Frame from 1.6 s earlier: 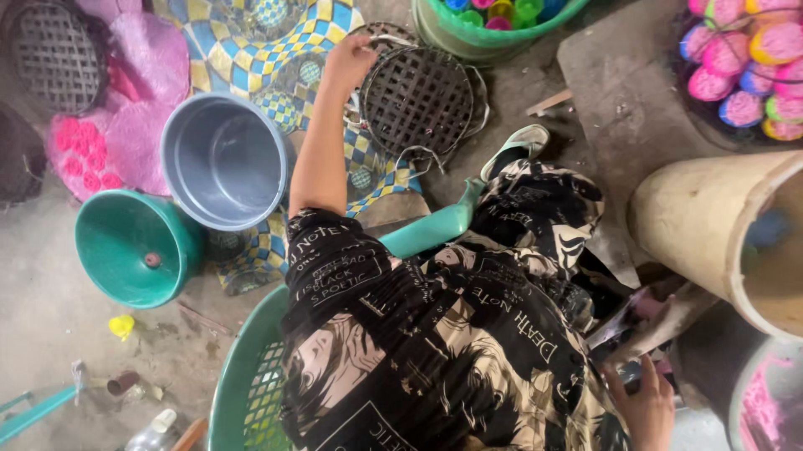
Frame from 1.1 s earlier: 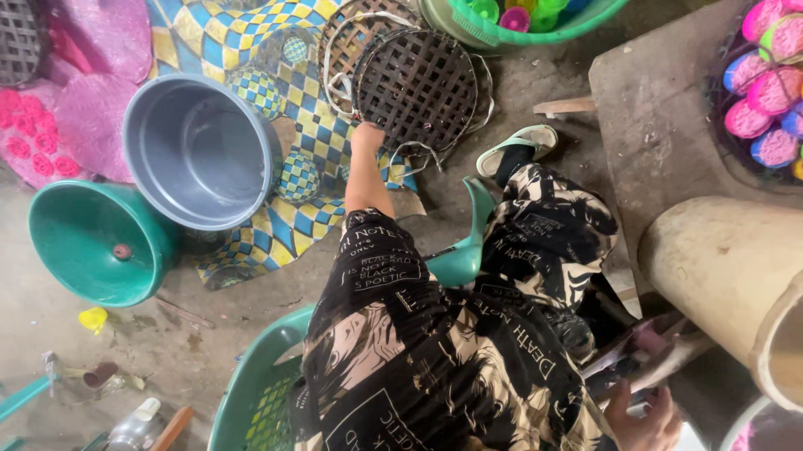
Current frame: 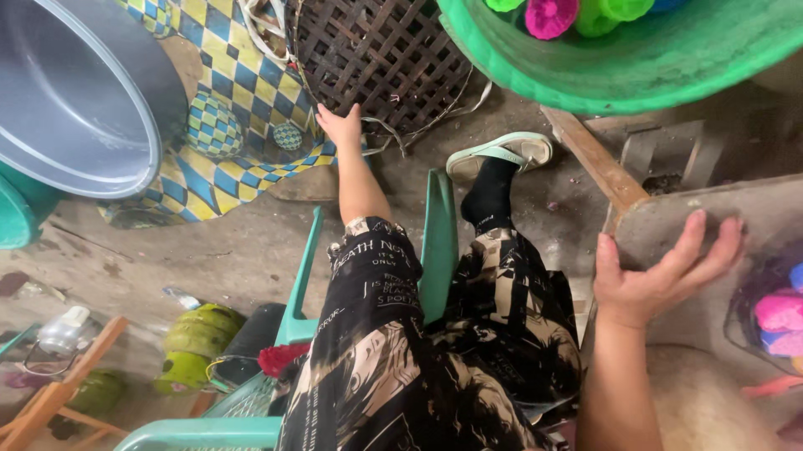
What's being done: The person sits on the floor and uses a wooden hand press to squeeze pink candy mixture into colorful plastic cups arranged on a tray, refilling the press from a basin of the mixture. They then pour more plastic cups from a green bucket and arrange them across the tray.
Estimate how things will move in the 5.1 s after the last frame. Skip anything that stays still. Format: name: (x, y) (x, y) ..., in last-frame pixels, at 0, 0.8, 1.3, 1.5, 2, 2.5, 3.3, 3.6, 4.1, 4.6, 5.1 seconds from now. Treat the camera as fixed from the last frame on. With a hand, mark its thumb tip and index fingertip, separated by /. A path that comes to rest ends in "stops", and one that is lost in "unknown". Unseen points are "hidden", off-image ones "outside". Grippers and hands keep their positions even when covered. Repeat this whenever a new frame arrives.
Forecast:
dark woven bamboo tray: (383, 56) (384, 66) (377, 58) (296, 72) (262, 192) outside outside outside outside hidden outside
left hand: (362, 81)/(298, 80) (351, 88)/(310, 97) (315, 94)/(310, 79) (208, 111)/(199, 92) (31, 255)/(71, 192) outside outside/(554, 413) outside outside outside/(232, 445) outside
right hand: (602, 239)/(698, 214) (609, 247)/(706, 224) (591, 222)/(684, 204) (586, 203)/(685, 178) (540, 424)/(587, 353) outside outside outside outside outside outside

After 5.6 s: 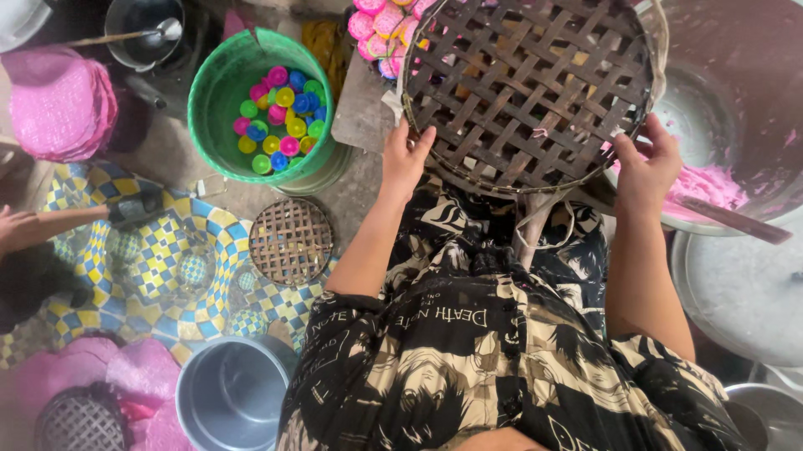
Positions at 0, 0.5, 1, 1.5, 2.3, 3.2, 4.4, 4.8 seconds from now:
green plastic basin: (261, 109) (261, 109) (239, 105) (241, 98) (96, 66) outside outside outside
left hand: (435, 131)/(421, 120) (449, 132)/(417, 105) (284, 145)/(296, 147) (285, 140)/(297, 138) (210, 188)/(204, 178) outside outside outside
right hand: (620, 135)/(648, 109) (642, 131)/(669, 106) (746, 195)/(752, 189) (730, 239)/(738, 235) (611, 140)/(612, 107) outside outside outside

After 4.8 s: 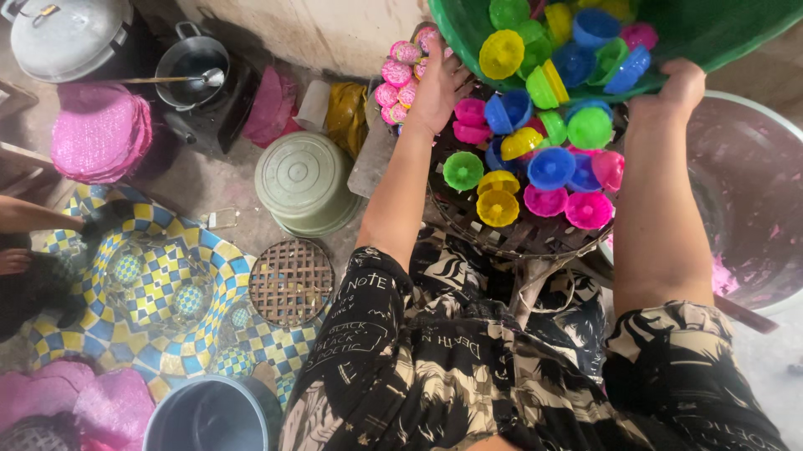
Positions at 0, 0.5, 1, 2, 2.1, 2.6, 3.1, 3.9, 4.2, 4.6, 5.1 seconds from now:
green plastic basin: (602, 25) (594, 49) (316, 79) (268, 159) (278, 160) (285, 162) stops
yellow plastic cup: (498, 184) (498, 184) (498, 184) (498, 184) (498, 184) (498, 184) (484, 193) (462, 207) stops
yellow plastic cup: (498, 208) (498, 208) (498, 208) (498, 208) (498, 208) (498, 208) (498, 208) (498, 208) (498, 208) (509, 231) (504, 227)
pink plastic cup: (546, 199) (546, 199) (546, 199) (546, 199) (546, 199) (546, 199) (546, 199) (546, 199) (546, 199) (546, 199) (551, 241)
pink plastic cup: (588, 209) (588, 209) (588, 209) (588, 209) (588, 209) (588, 209) (588, 209) (588, 209) (588, 209) (588, 209) (592, 232)
blue plastic cup: (551, 168) (551, 168) (551, 168) (551, 168) (551, 168) (551, 168) (551, 168) (549, 225) (642, 194) (625, 201) (622, 203)
yellow plastic cup: hidden (526, 155) (526, 155) (526, 155) (526, 155) (526, 155) (529, 152) (508, 152) stops
light pink plastic cup: (609, 169) (609, 169) (609, 169) hidden hidden (646, 171) (581, 160) (587, 158) stops
left hand: (432, 17)/(470, 13) (472, 6)/outside (318, 94)/(325, 82) (288, 194)/(281, 207) (300, 185)/(304, 191) (317, 174)/(312, 172) (527, 198)/(540, 163) (459, 187)/(454, 188) (462, 186)/(457, 184) (526, 250)/(525, 222) (535, 251)/(535, 246)

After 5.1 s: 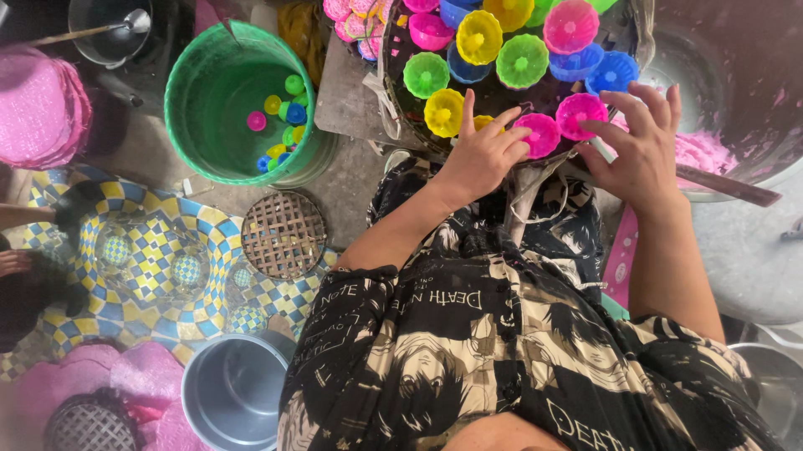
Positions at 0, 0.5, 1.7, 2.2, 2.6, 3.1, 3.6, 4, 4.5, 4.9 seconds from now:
yellow plastic cup: (479, 36) (477, 37) (464, 43) stops
yellow plastic cup: (508, 10) (508, 10) (508, 10) (508, 10) (508, 10) (508, 10) (508, 10) outside outside outside
blue plastic cup: (576, 61) (576, 61) (576, 61) (576, 61) (578, 41) (517, 36) (517, 39) stops
light pink plastic cup: (571, 26) (571, 26) (563, 25) (377, 6) (391, 23) (404, 12) (402, 15) stops
blue plastic cup: (457, 13) (457, 13) (457, 13) (457, 13) (457, 13) (457, 13) (457, 13) (457, 13) (457, 13) outside
green plastic cup: outside outside (648, 7) (627, 15) (623, 10) stops
left hand: (521, 152)/(520, 146) (473, 90)/(471, 87) (540, 42)/(539, 38) (399, 42)/(389, 40) (411, 59)/(406, 52) (436, 37)/(428, 27) (420, 68)/(425, 37) (432, 36)/outside (444, 8)/outside outside
right hand: (580, 146)/(587, 133) (534, 91)/(537, 80) (628, 53)/(632, 41) (626, 64)/(617, 34) (584, 77)/(579, 68) (518, 75)/(520, 65) (492, 62)/(490, 47) (496, 58)/(501, 57) (510, 21)/(508, 6) (472, 16)/outside

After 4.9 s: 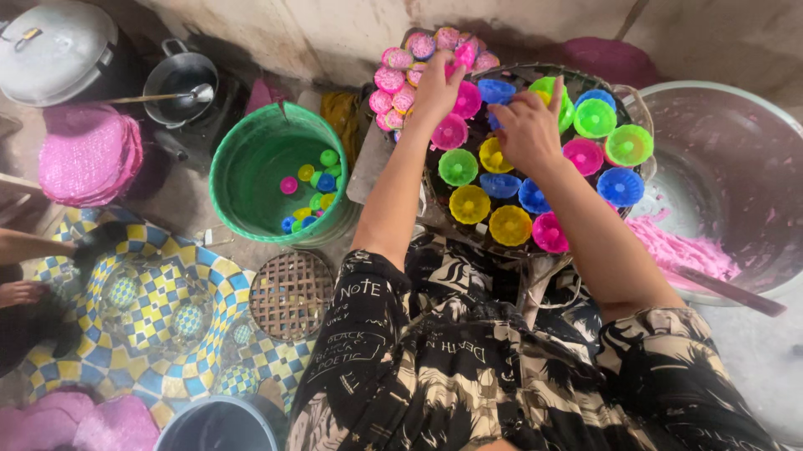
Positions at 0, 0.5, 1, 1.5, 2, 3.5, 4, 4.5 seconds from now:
yellow plastic cup: (540, 98) (548, 83) (537, 66) (546, 84) stops
blue plastic cup: (499, 185) (499, 185) (499, 185) (499, 185) (499, 185) (494, 200) (504, 201) (504, 201)
pink plastic cup: (465, 55) (470, 62) (471, 59) (501, 71) (530, 110) (494, 98) (493, 78) (501, 75)
left hand: (477, 49)/(462, 40) (481, 59)/(467, 51) (478, 59)/(465, 51) (509, 79)/(498, 67) (531, 116)/(523, 103) (493, 103)/(482, 92) (497, 76)/(487, 64) (502, 79)/(491, 68)
right hand: (496, 130)/(488, 107) (505, 136)/(498, 109) (516, 89)/(513, 84) (554, 119)/(566, 111) (570, 131)/(572, 130) (489, 192)/(481, 179) (459, 170)/(474, 118) (514, 143)/(527, 110)

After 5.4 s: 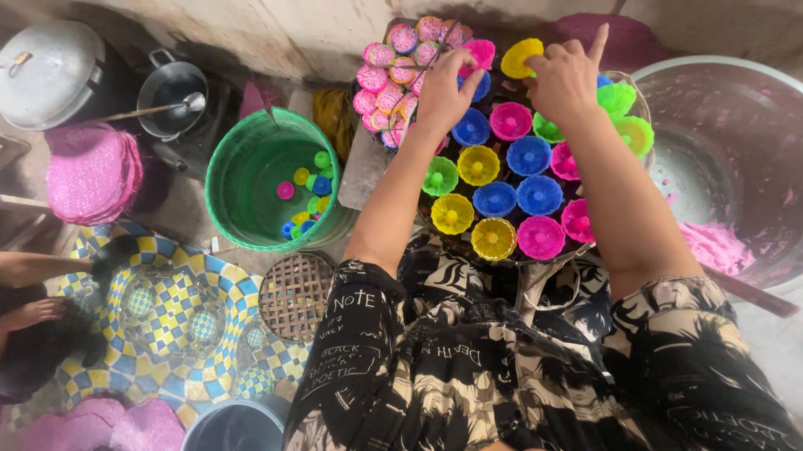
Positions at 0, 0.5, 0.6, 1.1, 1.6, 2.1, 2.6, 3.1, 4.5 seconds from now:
yellow plastic cup: (522, 58) (513, 69) (509, 71) stops
pink plastic cup: (477, 55) (455, 57) (459, 58) (466, 55) (444, 77) (432, 133) (439, 164) hidden (413, 230)
blue plastic cup: (604, 83) (604, 83) (604, 83) (580, 92) (592, 96) stops
green plastic cup: (615, 99) (615, 99) (615, 99) (610, 101) (606, 103) (624, 137) (602, 136) (480, 229) (390, 229)
left hand: (487, 63)/(476, 54) (464, 59)/(451, 50) (467, 59)/(454, 50) (474, 59)/(461, 47) (443, 94)/(434, 86) (430, 155)/(423, 147) (451, 194)/(442, 185) (491, 242)/(456, 186) (416, 249)/(382, 211)
right hand: (523, 82)/(525, 63) (518, 83)/(524, 65) (514, 89)/(520, 71) (564, 101)/(570, 77) (590, 119)/(615, 72) (603, 149)/(642, 106) (591, 144)/(625, 87) (477, 244)/(473, 184) (586, 125)/(615, 74)

